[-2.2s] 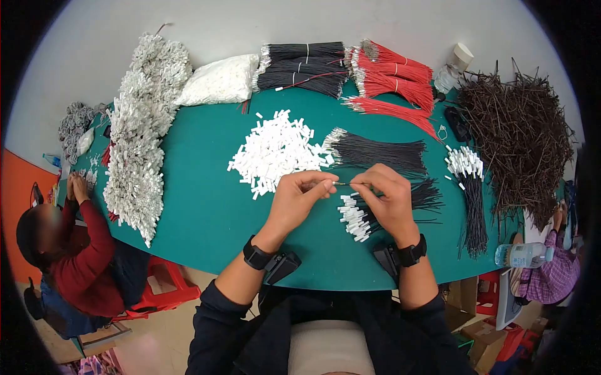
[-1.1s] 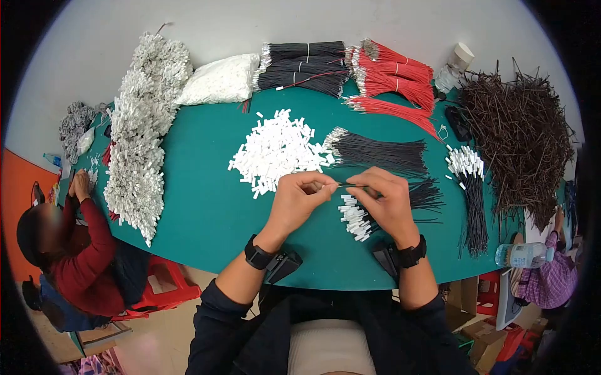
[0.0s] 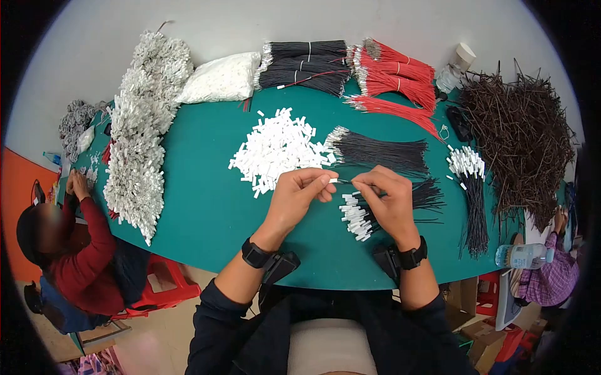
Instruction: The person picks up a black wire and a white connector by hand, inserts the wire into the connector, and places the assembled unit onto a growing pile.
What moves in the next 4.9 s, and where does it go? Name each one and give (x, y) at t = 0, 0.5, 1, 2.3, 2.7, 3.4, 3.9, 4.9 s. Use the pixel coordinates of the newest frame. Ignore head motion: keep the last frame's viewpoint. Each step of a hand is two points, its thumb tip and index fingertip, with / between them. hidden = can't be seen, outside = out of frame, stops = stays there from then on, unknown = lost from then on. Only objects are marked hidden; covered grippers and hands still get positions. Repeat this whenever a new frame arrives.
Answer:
white connector: (333, 181) (332, 179) (333, 183) (340, 188) (353, 199) hidden hidden hidden
black wire: (347, 182) (347, 182) (347, 184) (344, 188) (366, 202) hidden hidden hidden
white connector: hidden hidden hidden hidden hidden (310, 193) (328, 180) (333, 183)
left hand: (327, 177)/(336, 175) (329, 182)/(333, 173) (331, 187)/(332, 178) (337, 191)/(338, 184) (350, 207)/(351, 193) (304, 193)/(306, 188) (325, 184)/(325, 174) (330, 186)/(331, 180)

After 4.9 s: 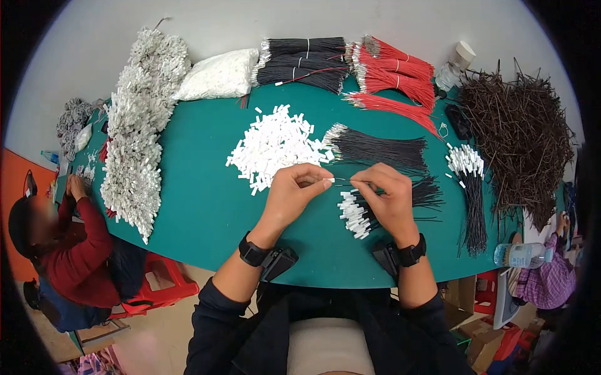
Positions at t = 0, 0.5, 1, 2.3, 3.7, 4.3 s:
white connector: (332, 180) (331, 179) (331, 179) (334, 183) (336, 183) (340, 193)
black wire: (347, 180) (347, 180) (345, 181) hidden (354, 185) (354, 193)
left hand: (329, 183)/(329, 177) (328, 182)/(328, 176) (328, 183)/(328, 176) (331, 186)/(331, 179) (330, 186)/(334, 181) (334, 194)/(336, 189)

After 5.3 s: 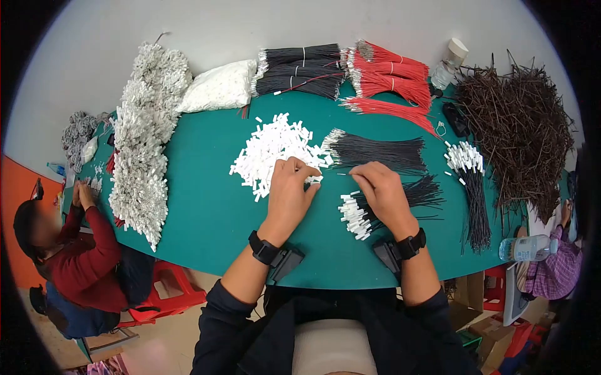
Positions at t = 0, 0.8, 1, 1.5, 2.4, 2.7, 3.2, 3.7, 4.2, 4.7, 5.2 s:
white connector: (314, 179) (329, 180) (331, 182) (331, 182) (330, 181) (332, 183) (334, 185) (335, 185) (337, 186) (350, 196) hidden
black wire: (346, 174) (343, 180) (344, 180) (344, 180) (343, 183) (343, 183) (341, 186) (341, 186) (342, 187) (364, 195) hidden
left hand: (315, 186)/(317, 174) (326, 183)/(327, 177) (327, 185)/(329, 179) (327, 186)/(331, 178) (326, 181)/(329, 180) (328, 182)/(332, 182) (329, 184)/(333, 185) (332, 185)/(336, 186) (333, 185)/(337, 187) (347, 199)/(346, 193) (310, 181)/(311, 170)
right hand: (356, 178)/(355, 172) (352, 183)/(353, 178) (352, 184)/(352, 179) (353, 183)/(353, 178) (351, 186)/(351, 182) (350, 187)/(351, 183) (347, 188)/(349, 185) (346, 188)/(348, 185) (346, 189)/(348, 186) (359, 184)/(360, 177) (364, 181)/(361, 158)

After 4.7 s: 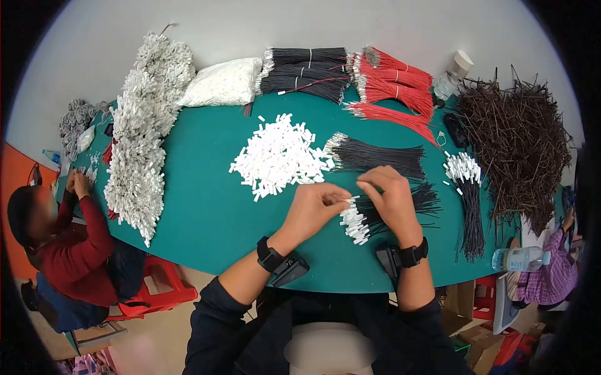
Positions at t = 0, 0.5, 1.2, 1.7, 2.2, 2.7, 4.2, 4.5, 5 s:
white connector: hidden hidden (319, 182) (318, 183) (331, 182) (336, 190) (333, 184) stops
left hand: (348, 203)/(346, 198) (311, 184)/(313, 172) (314, 187)/(315, 178) (314, 187)/(312, 180) (327, 186)/(329, 178) stops
right hand: (360, 189)/(361, 182) (365, 186)/(363, 164) (367, 181)/(369, 177) (364, 180)/(363, 173) (360, 184)/(360, 176) (352, 191)/(353, 185) (354, 188)/(357, 185) stops

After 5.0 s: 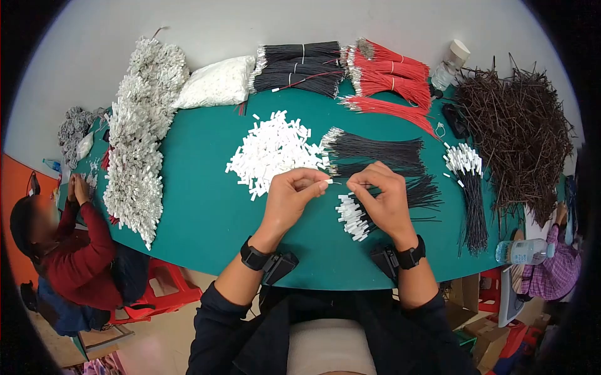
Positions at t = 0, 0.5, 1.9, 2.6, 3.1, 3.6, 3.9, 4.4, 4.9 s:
white connector: (329, 181) (333, 186) (342, 195) hidden hidden hidden hidden hidden hidden
black wire: (344, 183) (342, 186) (357, 193) hidden hidden hidden hidden hidden hidden
white connector: hidden hidden hidden (317, 179) (324, 176) (328, 180) stops
black wire: hidden hidden hidden hidden hidden hidden (349, 168) (343, 183) (343, 181)
left hand: (325, 185)/(326, 178) (328, 188)/(328, 183) (339, 197)/(337, 193) (312, 183)/(315, 174) (319, 182)/(319, 172) (327, 184)/(328, 176) stops
right hand: (351, 185)/(354, 184) (347, 186)/(350, 184) (357, 190)/(362, 188) (357, 177)/(358, 170) (357, 174)/(358, 169) (358, 175)/(357, 171) (358, 172)/(356, 168) (348, 186)/(350, 181) (349, 185)/(351, 182)

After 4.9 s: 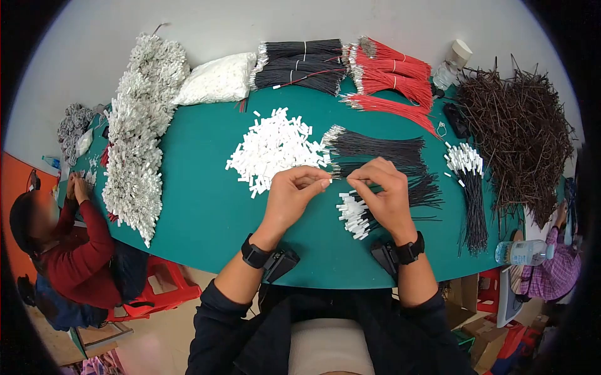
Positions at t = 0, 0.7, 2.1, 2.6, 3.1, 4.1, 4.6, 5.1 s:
white connector: hidden hidden hidden hidden hidden (304, 178) (326, 175) (328, 178)
left hand: (326, 184)/(327, 178) (327, 183)/(327, 176) (329, 186)/(329, 182) (330, 188)/(331, 183) (327, 183)/(325, 178) (308, 184)/(306, 171) (325, 183)/(328, 168) (326, 184)/(327, 175)
right hand: (350, 183)/(353, 180) (348, 182)/(351, 180) (348, 185)/(349, 181) (345, 188)/(348, 185) (357, 179)/(365, 177) (362, 173)/(363, 169) (353, 178)/(351, 170) (353, 181)/(354, 175)

